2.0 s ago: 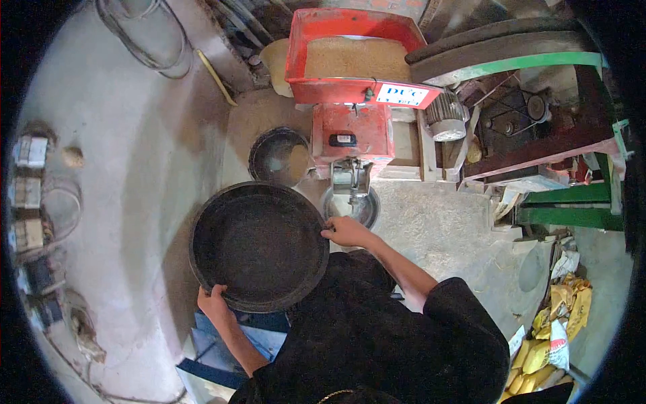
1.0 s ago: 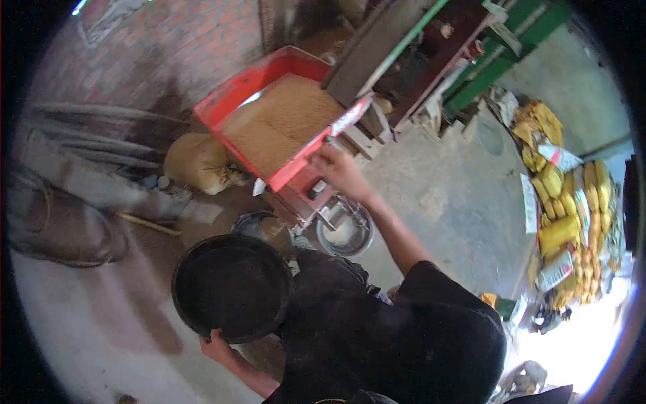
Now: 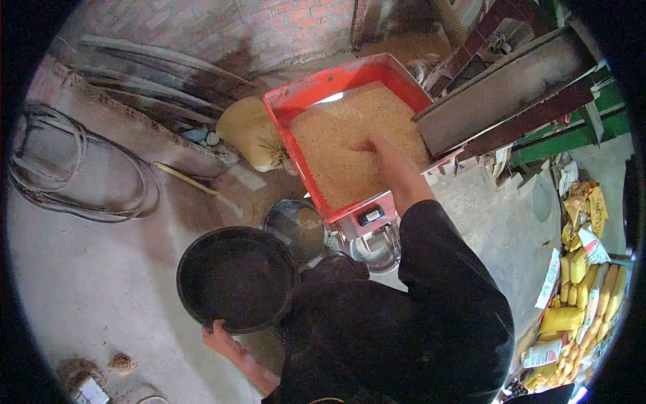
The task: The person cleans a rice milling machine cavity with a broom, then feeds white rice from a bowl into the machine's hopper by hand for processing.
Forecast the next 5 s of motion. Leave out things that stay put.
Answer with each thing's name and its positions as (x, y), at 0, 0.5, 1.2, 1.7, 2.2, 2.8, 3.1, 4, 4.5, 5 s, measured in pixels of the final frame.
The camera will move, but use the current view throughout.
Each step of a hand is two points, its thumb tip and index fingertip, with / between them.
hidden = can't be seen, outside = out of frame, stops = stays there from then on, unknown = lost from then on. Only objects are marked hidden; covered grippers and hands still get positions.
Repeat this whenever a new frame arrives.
black plastic basin: (237, 280) (227, 193) (312, 150) (311, 155) (311, 156) (316, 153) (316, 154) (364, 94) (295, 92) (192, 235)
left hand: (221, 323)/(212, 315) (198, 264)/(188, 256) (255, 190)/(250, 181) (257, 214)/(250, 201) (264, 219)/(255, 209) (265, 217)/(258, 208) (265, 219)/(258, 209) (327, 152)/(319, 162) (234, 137)/(226, 144) (156, 294)/(153, 301)
right hand: (362, 140)/(366, 139) (336, 113)/(329, 123) (309, 78)/(304, 82) (331, 106)/(322, 108) (346, 158)/(356, 154) (315, 126)/(300, 143) (333, 87)/(304, 108) (404, 98)/(374, 85) (393, 74)/(376, 77) (340, 142)/(344, 139)

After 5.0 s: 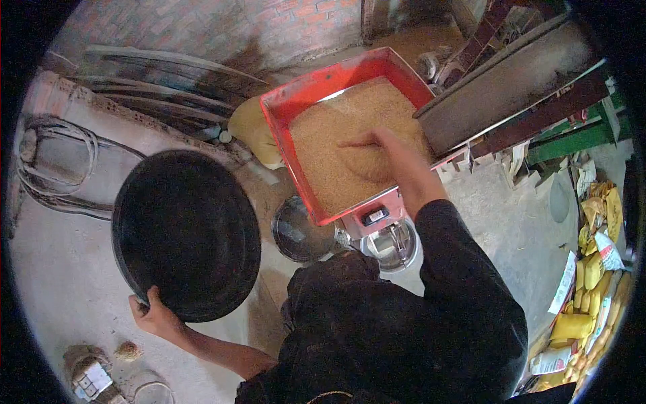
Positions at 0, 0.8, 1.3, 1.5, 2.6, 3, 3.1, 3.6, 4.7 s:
black plastic basin: (187, 235) (231, 239) (211, 198) (217, 212) (257, 265) (273, 263) (271, 262) (275, 263) (368, 280)
left hand: (153, 288)/(151, 295) (198, 267)/(192, 277) (180, 244)/(176, 256) (183, 247)/(180, 259) (252, 286)/(249, 291) (263, 285)/(260, 285) (261, 284)/(258, 284) (269, 287)/(264, 287) (346, 282)/(343, 278)
right hand: (342, 140)/(347, 136) (342, 46)/(309, 50) (379, 22)/(338, 19) (351, 91)/(340, 86) (320, 265)/(319, 255) (329, 228)/(322, 216) (322, 226)/(319, 213) (326, 241)/(327, 233) (369, 308)/(369, 305)

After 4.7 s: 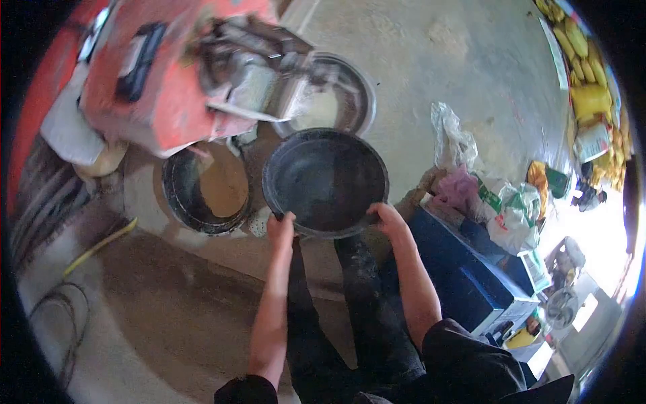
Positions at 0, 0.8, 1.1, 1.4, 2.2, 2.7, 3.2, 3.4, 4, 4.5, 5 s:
black plastic basin: (325, 183) (327, 110) (329, 116) (323, 103) (308, 111) stops
stainless steel bowl: (325, 99) (364, 114) (368, 115) (378, 143) (412, 161) (422, 202) hidden hidden hidden outside outside
left hand: (292, 215)/(288, 212) (302, 156)/(299, 154) (304, 163)/(301, 160) (303, 149)/(302, 144) (300, 141)/(294, 148) (515, 131)/(459, 66) unknown
right hand: (367, 219)/(364, 213) (365, 131)/(373, 141) (355, 136)/(350, 136) (405, 176)/(403, 176) (406, 206)/(407, 205) (422, 339)/(417, 322) unknown

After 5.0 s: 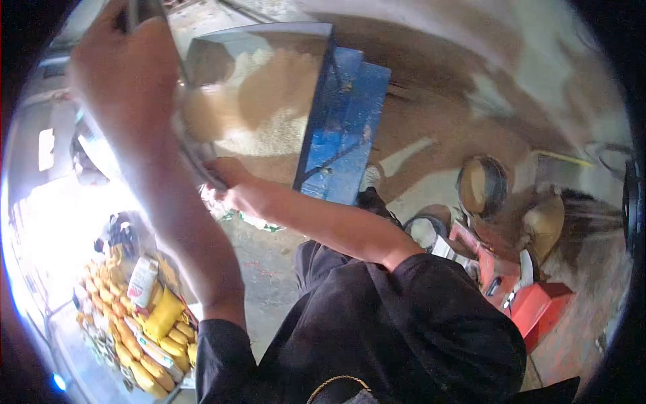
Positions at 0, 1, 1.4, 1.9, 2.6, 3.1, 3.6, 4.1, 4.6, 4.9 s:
black plastic basin: (425, 232) (425, 232) (425, 232) (425, 232) (418, 222) (411, 202) (411, 201) (447, 244) (443, 224) (354, 147)
stainless steel bowl: (177, 106) (313, 77) (397, 192) (392, 228) (405, 260) (410, 242) (430, 234) stops
left hand: (148, 22)/outside (272, 349)/(201, 302) (423, 255)/(445, 230) (411, 228)/(413, 216) (404, 224)/(403, 218) (379, 199)/(378, 197) (370, 204)/(368, 197) (393, 246)/(394, 238) (361, 232)/(364, 217) (319, 203)/(316, 177)
right hand: (201, 163)/(201, 171) (384, 258)/(390, 233) (394, 287)/(398, 278) (397, 264)/(397, 265) (403, 271)/(401, 269) (403, 256)/(403, 256) (403, 251)/(399, 252) (448, 276)/(454, 267) (469, 320)/(509, 292) (341, 276)/(382, 156)

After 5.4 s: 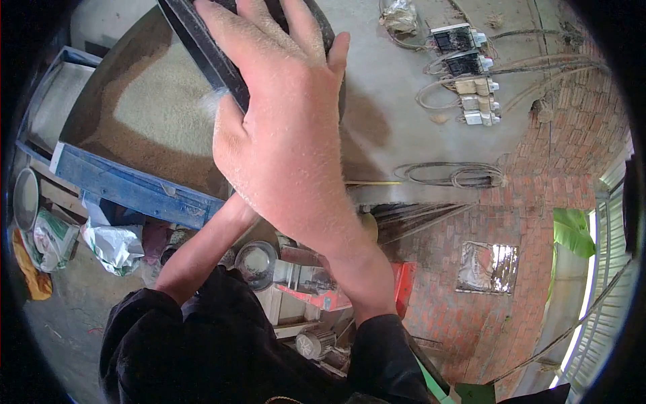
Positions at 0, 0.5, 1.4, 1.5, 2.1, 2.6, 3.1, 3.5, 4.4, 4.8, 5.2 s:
black plastic basin: (237, 56) (352, 122) (262, 261) (257, 264) (257, 277) (262, 274) (254, 271) stops
stainless steel bowl: (256, 265) (256, 265) (256, 265) (256, 265) (233, 263) (224, 259) (192, 219) (202, 237) (309, 227) (319, 126) (242, 41)
left hand: (281, 154)/(279, 139) (275, 158)/(259, 142) (263, 260)/(263, 243) (260, 263)/(263, 248) (238, 255)/(232, 249) (234, 240)/(231, 235) (201, 234)/(197, 230) (214, 249)/(208, 242) (281, 222)/(271, 212) (271, 179)/(263, 166) (270, 149)/(266, 137)
right hand: (326, 82)/outside (403, 197)/(441, 176) (246, 291)/(241, 289) (238, 292)/(236, 289) (253, 297)/(253, 296) (253, 291)/(253, 288) (241, 282)/(238, 279) (260, 275)/(251, 273) (366, 285)/(375, 276) (423, 181)/(447, 142) (384, 130)/(426, 48)

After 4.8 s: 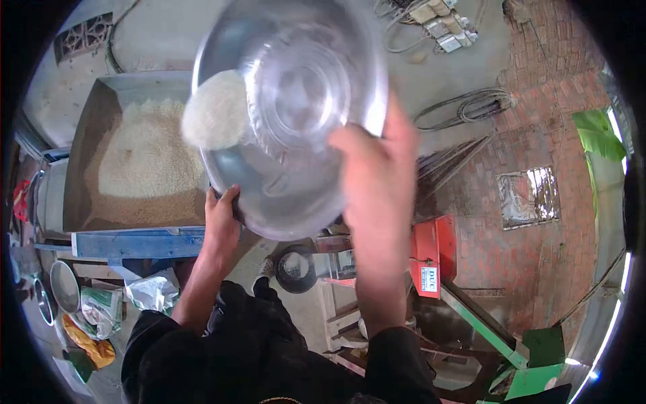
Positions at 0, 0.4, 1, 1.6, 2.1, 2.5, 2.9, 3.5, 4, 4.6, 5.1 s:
stainless steel bowl: (291, 111) (167, 71) (167, 79) (370, 134) (364, 156) (383, 132) (411, 153) (432, 170) (433, 169) (426, 169) (421, 163)
left hand: (236, 186)/(229, 177) (220, 161)/(218, 151) (225, 167)/(221, 152) (254, 146)/(241, 139) (326, 102)/(315, 97) (371, 65)/(366, 74) (425, 117)/(419, 121) (450, 144)/(444, 145) (450, 142)/(445, 142) (443, 135)/(439, 135) (440, 126)/(440, 121)
right hand: (340, 129)/(351, 68) (188, 120)/(132, 41) (197, 159)/(137, 131) (406, 185)/(409, 162) (378, 201)/(375, 188) (378, 182)/(378, 174) (396, 197)/(392, 197) (424, 258)/(424, 264) (422, 244)/(418, 247) (427, 258)/(423, 263) (421, 241)/(414, 244)

